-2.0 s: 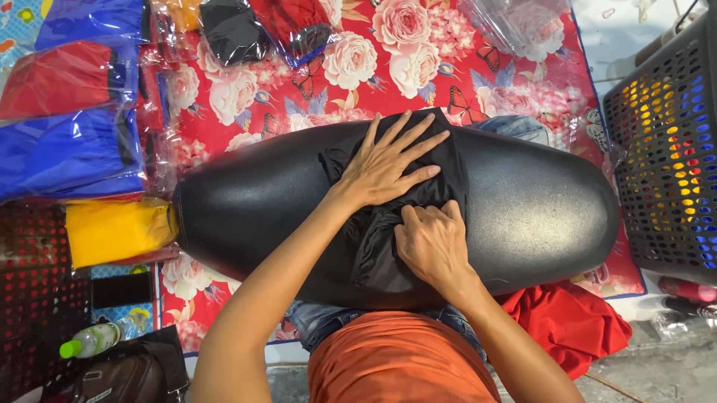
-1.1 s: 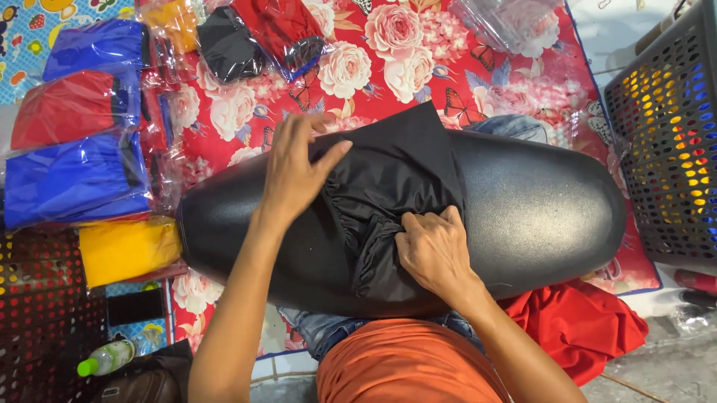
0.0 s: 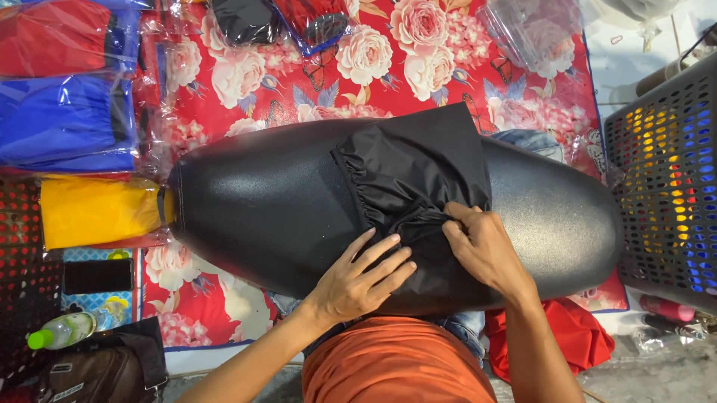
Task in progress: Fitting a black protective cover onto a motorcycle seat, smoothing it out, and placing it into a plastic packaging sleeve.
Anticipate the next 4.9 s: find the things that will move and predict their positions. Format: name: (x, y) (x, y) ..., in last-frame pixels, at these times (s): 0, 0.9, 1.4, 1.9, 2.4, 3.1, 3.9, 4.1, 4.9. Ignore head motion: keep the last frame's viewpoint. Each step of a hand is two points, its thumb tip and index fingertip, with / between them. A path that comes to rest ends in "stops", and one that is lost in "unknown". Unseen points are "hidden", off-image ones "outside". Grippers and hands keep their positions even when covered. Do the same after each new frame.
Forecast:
black fabric seat cover: (414, 185) (433, 214) (424, 211) (425, 212) (418, 211) (416, 210) (417, 205) (414, 206) (430, 205)
left hand: (395, 274)/(419, 264) (385, 213)/(378, 208) (400, 208)/(371, 211) (399, 195)/(372, 185) (378, 188)/(356, 202) (375, 184)/(359, 193) (451, 239)/(452, 187) (444, 236)/(444, 195) (449, 239)/(447, 189)
right hand: (450, 224)/(444, 236) (463, 213)/(454, 225) (469, 175)/(479, 207) (473, 169)/(471, 194) (459, 166)/(473, 194) (459, 159)/(471, 183) (455, 161)/(476, 177) (409, 193)/(421, 178) (429, 196)/(458, 147)

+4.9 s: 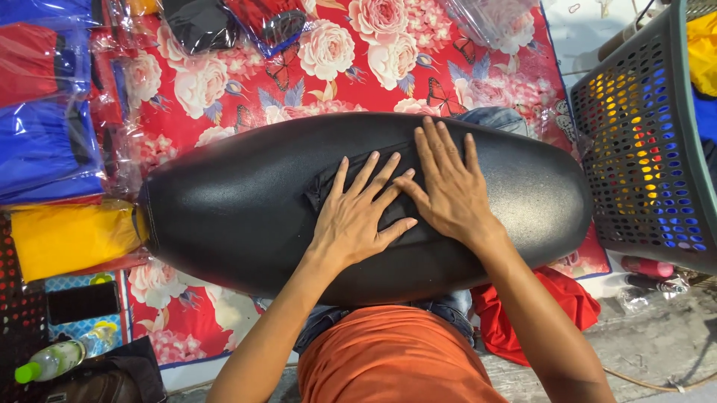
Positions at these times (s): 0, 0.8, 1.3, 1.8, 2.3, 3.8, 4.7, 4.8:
black fabric seat cover: (394, 193) (390, 197) (385, 201) (393, 180) (393, 187) (413, 191) stops
left hand: (415, 223)/(409, 174) (347, 194)/(326, 164) (336, 207)/(321, 186) (414, 241)/(421, 236) (436, 271)/(450, 269) (342, 140)/(340, 150) (342, 149)/(336, 146) (341, 149)/(326, 146)
right hand: (392, 183)/(416, 132) (402, 180)/(424, 131) (420, 180)/(415, 141) (414, 175)/(405, 155) (428, 203)/(424, 205) (442, 238)/(432, 229) stops

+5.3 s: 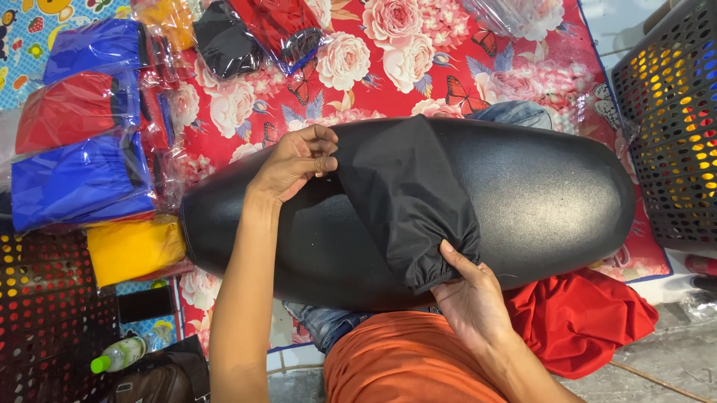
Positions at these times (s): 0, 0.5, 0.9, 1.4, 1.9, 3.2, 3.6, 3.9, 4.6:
black fabric seat cover: (411, 198) (411, 201) (410, 199) (408, 206) (408, 207) (406, 196) (384, 197) (378, 201) (377, 204)
left hand: (338, 163)/(335, 142) (350, 152)/(342, 153) (347, 154)/(338, 162) (431, 120)/(392, 120) (432, 121)/(377, 108) (367, 226)/(348, 227) (387, 248)/(360, 236) (390, 251)/(358, 239) (407, 254)/(385, 206)
right hand: (444, 244)/(433, 230) (443, 248)/(431, 235) (442, 248)/(432, 240) (433, 251)/(430, 246) (435, 251)/(430, 240) (427, 246)/(422, 229) (420, 253)/(416, 247) (401, 232)/(396, 209) (357, 233)/(335, 179)

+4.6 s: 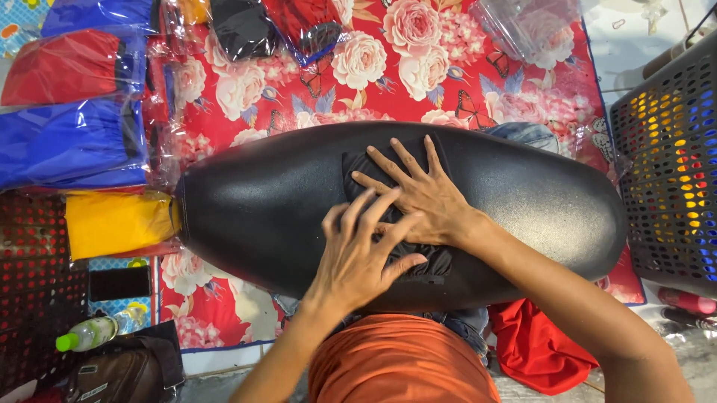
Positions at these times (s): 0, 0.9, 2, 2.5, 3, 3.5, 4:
black fabric seat cover: (398, 207) (387, 201) hidden hidden hidden (391, 145) (387, 151)
clear plastic sleeve: hidden hidden (519, 4) (519, 4) outside (522, 1) (510, 26)
left hand: (425, 260)/(410, 209) (424, 284)/(449, 251) unknown
right hand: (370, 234)/(354, 177) (359, 167)/(344, 133) (493, 30)/(511, 11) (483, 43)/(498, 31) (490, 39)/(506, 33) (516, 30)/(541, 36) (532, 18)/(542, 29)

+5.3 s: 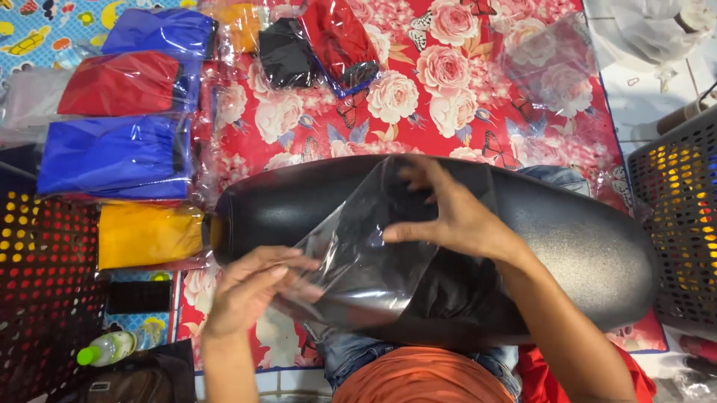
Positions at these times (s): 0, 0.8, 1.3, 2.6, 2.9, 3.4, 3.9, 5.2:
black fabric seat cover: (448, 255) (448, 255) (448, 255) (448, 255) (448, 255) (448, 255) (481, 241) (417, 225)
clear plastic sleeve: (358, 246) (330, 248) (341, 227) (329, 217) (332, 221) (330, 238) (319, 259) (329, 240)
left hand: (280, 270)/(298, 248) (276, 209)/(277, 178) (284, 170)/(280, 147) (348, 268)/(349, 264) (382, 297)/(366, 276) (350, 119)/(325, 99) (368, 186)/(364, 162) (433, 188)/(445, 158)
right hand: (388, 238)/(400, 156) (395, 255)/(408, 258) (402, 234)/(403, 242) (408, 282)/(406, 253) (496, 291)/(516, 259) (479, 304)/(517, 252) (470, 288)/(495, 255) (464, 280)/(486, 243)

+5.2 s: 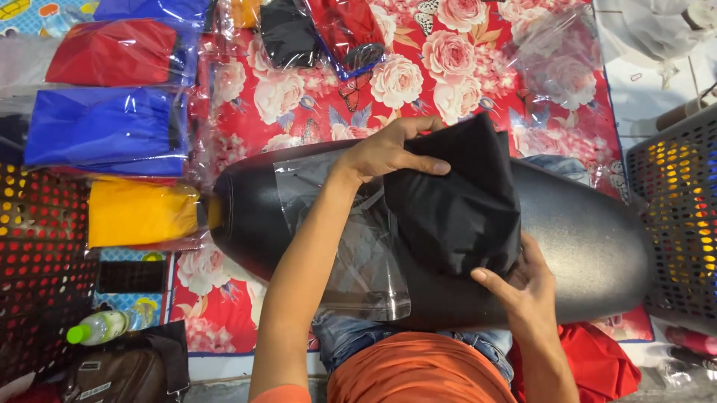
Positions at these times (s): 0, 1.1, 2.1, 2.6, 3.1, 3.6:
black fabric seat cover: (457, 199) (409, 269) (512, 243) (414, 113) (494, 294) (455, 336)
clear plastic sleeve: (345, 237) (345, 237) (361, 219) (370, 217) (359, 212) (377, 213)
left hand: (446, 173)/(458, 144) (351, 89)/(346, 88) (385, 292)/(384, 240) (388, 268)/(381, 260) (377, 260)/(376, 259) (369, 259)/(366, 257)
right hand: (472, 267)/(494, 232) (430, 283)/(422, 272) (523, 260)/(511, 246) (434, 128)/(426, 119) (520, 302)/(506, 285) (476, 333)/(449, 318)

